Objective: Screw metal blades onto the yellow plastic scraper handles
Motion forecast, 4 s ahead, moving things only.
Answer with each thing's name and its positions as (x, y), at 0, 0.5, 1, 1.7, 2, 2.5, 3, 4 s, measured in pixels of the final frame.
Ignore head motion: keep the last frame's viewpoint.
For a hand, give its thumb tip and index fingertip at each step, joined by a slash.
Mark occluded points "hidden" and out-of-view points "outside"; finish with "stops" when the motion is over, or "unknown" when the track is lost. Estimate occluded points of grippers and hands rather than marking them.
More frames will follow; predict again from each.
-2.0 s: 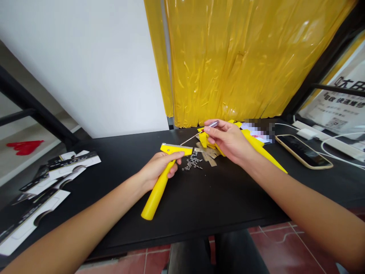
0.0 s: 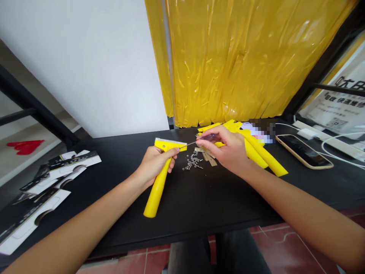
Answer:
yellow plastic scraper: (160, 180) (159, 171) (155, 169) stops
small screwdriver: (201, 141) (194, 137) (191, 143) (192, 144) (193, 144) (193, 145) (192, 146) (193, 144)
left hand: (181, 150)/(176, 157) (175, 146)/(169, 155) (169, 145)/(163, 154) (171, 146)/(165, 158) (171, 146)/(165, 158) (172, 145)/(165, 158) (173, 145)/(166, 156) (173, 146)/(167, 155)
right hand: (198, 143)/(201, 139) (197, 140)/(199, 138) (195, 145)/(197, 150) (192, 147)/(197, 144) (195, 143)/(200, 150) (195, 145)/(198, 151) (193, 148)/(196, 150) (194, 146)/(198, 147)

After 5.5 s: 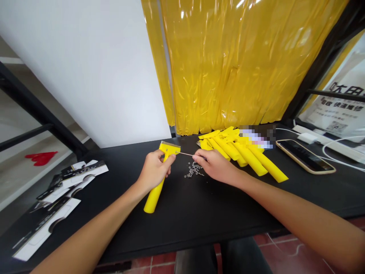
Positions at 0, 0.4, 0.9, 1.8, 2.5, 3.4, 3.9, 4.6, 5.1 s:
yellow plastic scraper: (159, 178) (159, 178) (159, 176) (159, 178) (138, 167) (131, 159) (125, 170) stops
small screwdriver: (194, 156) (193, 157) (193, 156) (193, 159) (223, 130) (205, 144) (190, 156) (208, 151) (211, 157)
yellow plastic scraper: hidden hidden hidden hidden (222, 148) (225, 148) (189, 165) (158, 169) (162, 174)
left hand: (176, 156)/(169, 165) (175, 155)/(170, 162) (175, 155)/(170, 164) (177, 157)/(171, 167) (154, 151)/(139, 138) (145, 154)/(141, 147) (180, 151)/(189, 158) (165, 141)/(169, 155) (174, 150)/(176, 163)
right hand: (194, 156)/(197, 164) (192, 154)/(197, 163) (193, 155)/(196, 165) (192, 157)/(193, 163) (218, 137)/(223, 135) (218, 145)/(222, 142) (187, 159)/(184, 158) (206, 154)/(208, 153) (209, 161)/(216, 160)

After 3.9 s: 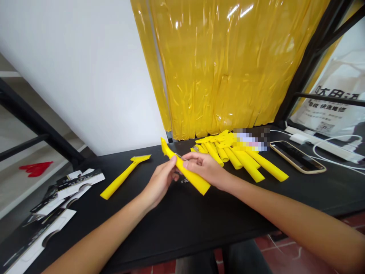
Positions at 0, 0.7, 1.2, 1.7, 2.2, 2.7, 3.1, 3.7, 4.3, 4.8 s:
small screwdriver: (186, 161) (205, 155) (208, 161) (207, 159) (202, 156) (193, 164) (193, 168) (192, 169) (191, 171) (205, 148)
yellow plastic scraper: (185, 170) (154, 175) (159, 180) (159, 181) (159, 187) (157, 192) (157, 192) (157, 192) (155, 195) (155, 191)
metal scraper blade: hidden (203, 165) (204, 166) (202, 165) (184, 159) (180, 162) (181, 164) (181, 165) (180, 167) (178, 165)
left hand: (176, 156)/(185, 163) (162, 147)/(166, 161) (171, 155)/(173, 169) (171, 157)/(174, 169) (173, 161)/(174, 174) (182, 169)/(175, 184) (182, 169)/(174, 183) (184, 172)/(180, 184) (184, 175)/(176, 191) (180, 167)/(177, 180)
right hand: (182, 164)/(180, 163) (202, 158)/(205, 157) (205, 165)/(213, 164) (210, 160)/(213, 163) (193, 162)/(194, 165) (187, 172)/(186, 168) (187, 174)/(186, 178) (187, 176)/(190, 182) (186, 178)/(191, 184) (197, 153)/(194, 154)

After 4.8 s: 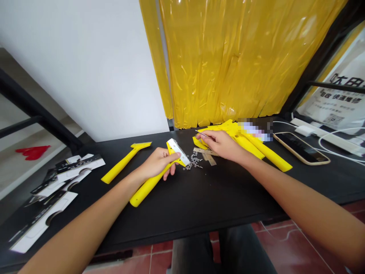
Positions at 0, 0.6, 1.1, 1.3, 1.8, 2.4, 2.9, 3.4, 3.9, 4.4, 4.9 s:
small screwdriver: (208, 137) (201, 152) (201, 148) (206, 145) (208, 141) (208, 140) (207, 136) (189, 159) (188, 156) (193, 152) (196, 153)
yellow plastic clamp plate: hidden hidden hidden (199, 144) (199, 144) (199, 144) (201, 145) (186, 154) (181, 155) (187, 154) (186, 156)
right hand: (199, 141)/(195, 143) (202, 156)/(202, 157) (201, 151)/(199, 150) (205, 148)/(204, 146) (207, 145)/(209, 143) (209, 142)/(211, 146) (207, 140)/(209, 139) (184, 161)/(191, 156) (181, 161)/(182, 157) (186, 157)/(189, 158) (186, 160)/(187, 158)

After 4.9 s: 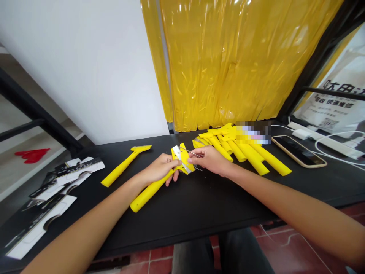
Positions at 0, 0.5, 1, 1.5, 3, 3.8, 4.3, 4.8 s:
small screwdriver: (196, 155) (193, 158) (192, 162) (194, 152) (197, 146) (194, 154) stops
metal scraper blade: (181, 158) (181, 158) (186, 161) (189, 159) (191, 150) (187, 156) (187, 160) (187, 159)
left hand: (183, 162)/(180, 174) (180, 159)/(178, 173) (187, 169)/(178, 179) (185, 165)/(178, 174) stops
right hand: (186, 162)/(187, 160) (184, 164)/(182, 162) (183, 170)/(186, 167) (185, 160)/(187, 162) (190, 149)/(193, 154) (187, 158)/(182, 152) (187, 159)/(179, 153) (187, 164)/(181, 154)

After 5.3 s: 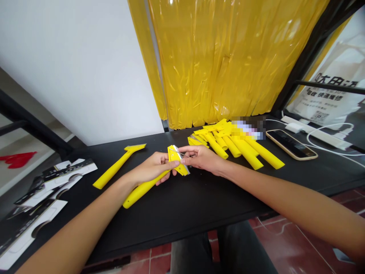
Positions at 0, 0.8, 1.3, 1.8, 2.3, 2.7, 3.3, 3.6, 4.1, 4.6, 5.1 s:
small screwdriver: (186, 154) (188, 153) (189, 153) (194, 148) (193, 146) (194, 141) (192, 143) (190, 147) (189, 149) (189, 153) (188, 152)
metal scraper blade: (181, 158) (180, 157) (180, 156) (183, 152) (187, 155) (186, 151) (184, 153) (182, 156) stops
left hand: (182, 164)/(176, 172) (181, 161)/(176, 171) (179, 160)/(175, 170) (176, 156)/(173, 166) (179, 159)/(177, 166) (181, 162)/(178, 169) (183, 167)/(178, 175) (182, 166)/(177, 173) (181, 163)/(177, 169) stops
right hand: (180, 163)/(175, 152) (180, 160)/(179, 158) (180, 160)/(179, 159) (189, 150)/(190, 155) (185, 155)/(184, 153) (184, 150)/(184, 149) (182, 151)/(183, 150) (181, 155)/(180, 154) (181, 158)/(180, 156) (182, 161)/(181, 159) (182, 160)/(182, 159)

